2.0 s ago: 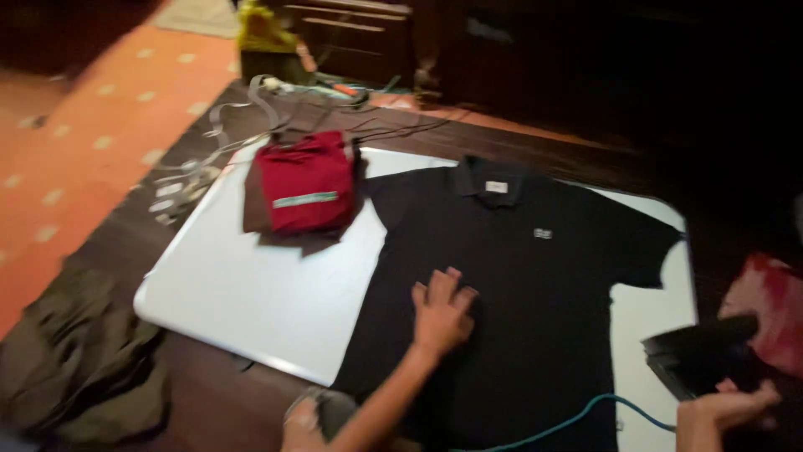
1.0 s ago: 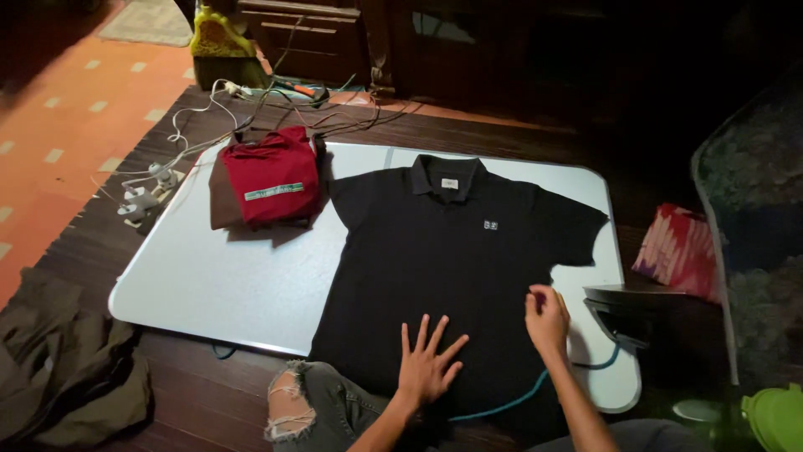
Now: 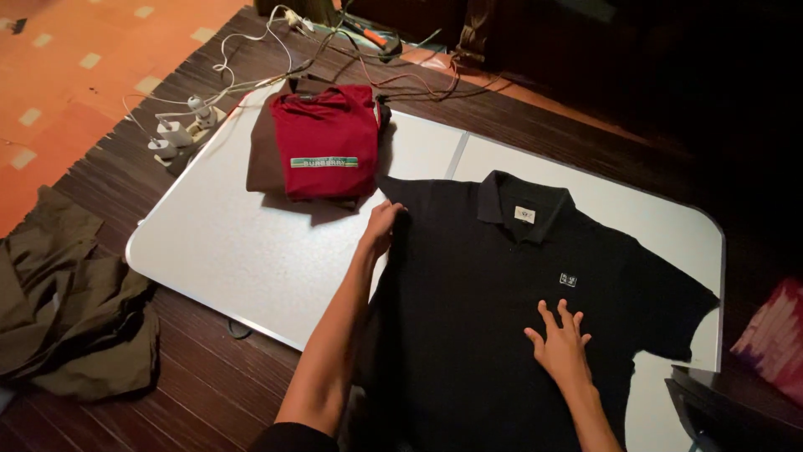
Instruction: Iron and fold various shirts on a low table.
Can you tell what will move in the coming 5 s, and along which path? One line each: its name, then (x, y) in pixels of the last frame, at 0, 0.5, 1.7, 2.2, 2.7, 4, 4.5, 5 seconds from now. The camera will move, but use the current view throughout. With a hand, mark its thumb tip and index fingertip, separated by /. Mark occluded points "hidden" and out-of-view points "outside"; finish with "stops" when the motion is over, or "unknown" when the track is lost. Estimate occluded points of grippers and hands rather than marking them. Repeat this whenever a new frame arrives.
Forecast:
black polo shirt: (504, 329) (502, 324) (510, 311) (507, 324) (508, 339) (514, 327) (503, 326) (489, 324)
black clothes iron with teal cord: (730, 412) (730, 412) (739, 401) (733, 399) (481, 269) (422, 219) (460, 236) (519, 266)
left hand: (403, 207)/(398, 216) (385, 215)/(378, 191) (372, 238)/(372, 218) (355, 242)/(369, 195) (351, 240)/(367, 193) (355, 252)/(369, 185) (349, 236)/(368, 181) (390, 200)/(395, 180)
right hand: (527, 330)/(541, 302) (528, 331)/(542, 303) (664, 384)/(698, 372) (739, 398)/(769, 411) (503, 264)/(506, 230) (429, 204)/(437, 186) (467, 219)/(481, 214) (515, 256)/(523, 242)

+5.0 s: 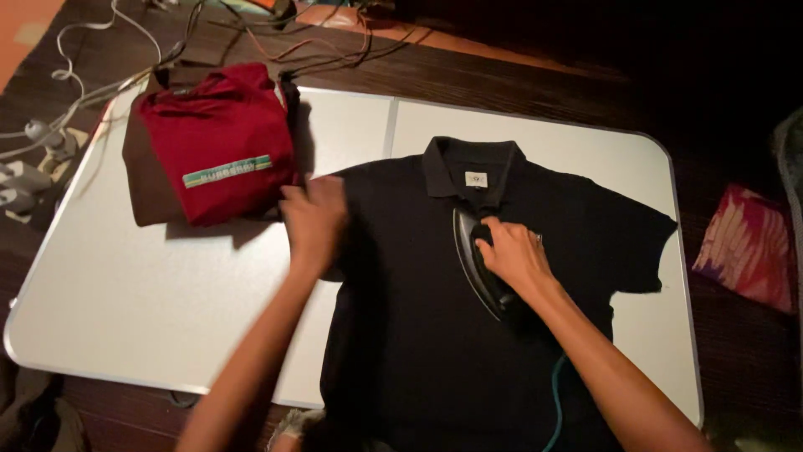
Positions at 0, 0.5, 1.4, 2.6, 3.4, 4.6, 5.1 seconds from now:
black clothes iron with teal cord: (486, 264) (522, 271) (543, 220) (488, 187) (529, 196) (588, 246) (644, 249)
left hand: (331, 206)/(330, 182) (466, 228)/(472, 195) (478, 224)/(482, 200) (475, 228)/(476, 211) (446, 215)/(441, 184) (443, 208)/(447, 176) (440, 207)/(442, 176)
right hand: (479, 242)/(485, 224) (517, 246)/(528, 226) (539, 194)/(546, 175) (476, 173)/(471, 149) (530, 183)/(539, 160) (585, 213)/(600, 195) (657, 238)/(676, 227)

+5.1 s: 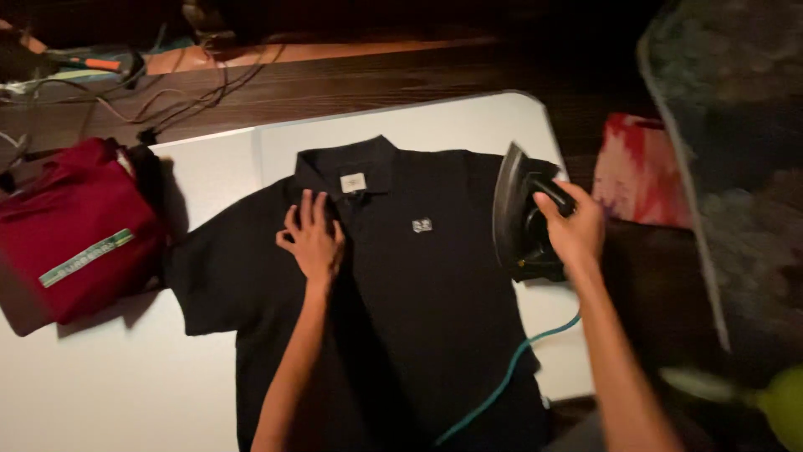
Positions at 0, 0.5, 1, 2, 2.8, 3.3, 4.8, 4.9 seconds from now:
black polo shirt: (383, 295) (383, 295) (378, 325) (384, 314) (390, 330) (384, 324) (345, 262) (368, 264)
black clothes iron with teal cord: (527, 213) (586, 277) (601, 312) (595, 341) stops
left hand: (335, 223)/(325, 194) (296, 312)/(270, 287) (292, 383)/(266, 366) (262, 397)/(249, 395) outside/(279, 400) outside (488, 401)/(488, 333) (513, 428)/(516, 367)
right hand: (533, 201)/(549, 185) (648, 284)/(643, 282) (668, 311)/(656, 303) (499, 416)/(489, 401) (498, 425)/(505, 405) (213, 359)/(218, 329) unknown

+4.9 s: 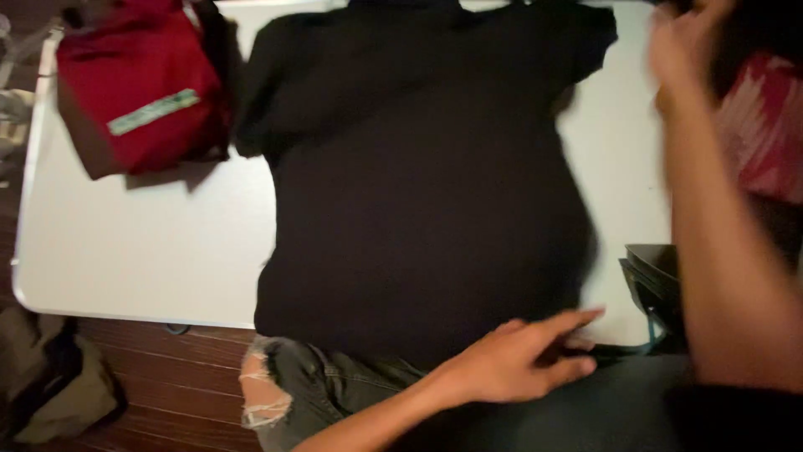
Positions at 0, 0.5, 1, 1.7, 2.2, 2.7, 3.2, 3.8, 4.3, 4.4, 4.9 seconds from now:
black polo shirt: (420, 176) (422, 165) (415, 180) (417, 155) (410, 151) (421, 157) (407, 159) (428, 171) (431, 190) (428, 193) (423, 208)
left hand: (578, 355)/(591, 295) (362, 309)/(364, 268) (339, 119)/(322, 82) (370, 73)/(352, 21) (356, 59)/(334, 6) (356, 58)/(328, 13) (369, 83)/(345, 36) (310, 311)/(288, 281) (300, 359)/(267, 324) (299, 361)/(265, 333) (307, 380)/(286, 379)
right hand: (654, 8)/outside (515, 217)/(547, 180) (550, 91)/(580, 63) (629, 96)/(658, 42) (662, 77)/(701, 63) (526, 25)/(554, 24) (431, 106)/(444, 54) (487, 256)/(513, 217) (487, 305)/(517, 256) (489, 311)/(518, 261) (433, 257)/(453, 232)

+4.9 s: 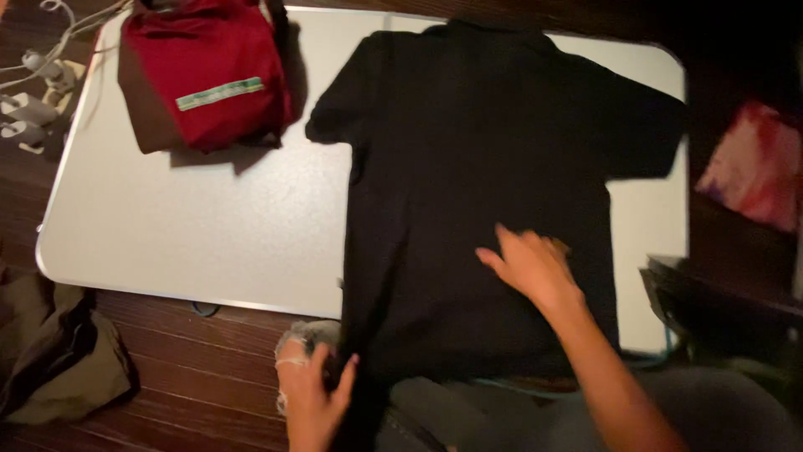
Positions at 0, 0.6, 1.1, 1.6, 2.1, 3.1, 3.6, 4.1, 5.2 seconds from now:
black polo shirt: (479, 201) (505, 195) (502, 194) (512, 202) (508, 206) (510, 212) (508, 205) (491, 200) (481, 175)
left hand: (352, 356)/(333, 352) (379, 385)/(388, 368) (431, 387)/(435, 376) (410, 385)/(413, 375) (406, 406)/(407, 395) (443, 403)/(448, 385) (603, 369)/(602, 345) (605, 360)/(591, 333) (509, 376)/(516, 331)
right hand: (478, 251)/(496, 231) (328, 104)/(321, 92) (501, 59)/(505, 49) (523, 81)/(548, 59) (538, 107)/(535, 82) (472, 363)/(471, 328) (631, 166)/(654, 150) (632, 152)/(655, 150) (487, 69)/(490, 47)

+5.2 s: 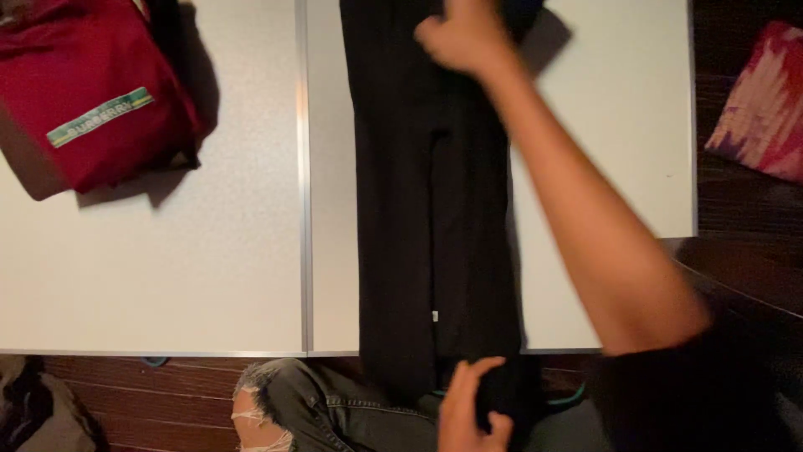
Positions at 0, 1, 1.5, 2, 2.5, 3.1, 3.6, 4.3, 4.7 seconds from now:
black polo shirt: (435, 176) (460, 223) (467, 219) (465, 223) (475, 244) (455, 183) (463, 187) (472, 194) (469, 186)
left hand: (491, 413)/(495, 361) (496, 416)/(456, 376) (422, 383)/(385, 367) (410, 372)/(386, 344) (400, 424)/(409, 398) (384, 288)/(368, 275) (392, 321)/(378, 321) (395, 289)/(370, 270) (395, 331)/(382, 319)
right hand: (429, 27)/outside (531, 418)/(542, 380) (536, 406)/(537, 384) (532, 378)/(531, 362) (566, 412)/(541, 382) (542, 259)/(541, 252) (543, 315)/(562, 278) (543, 262)/(558, 233) (551, 318)/(571, 273)

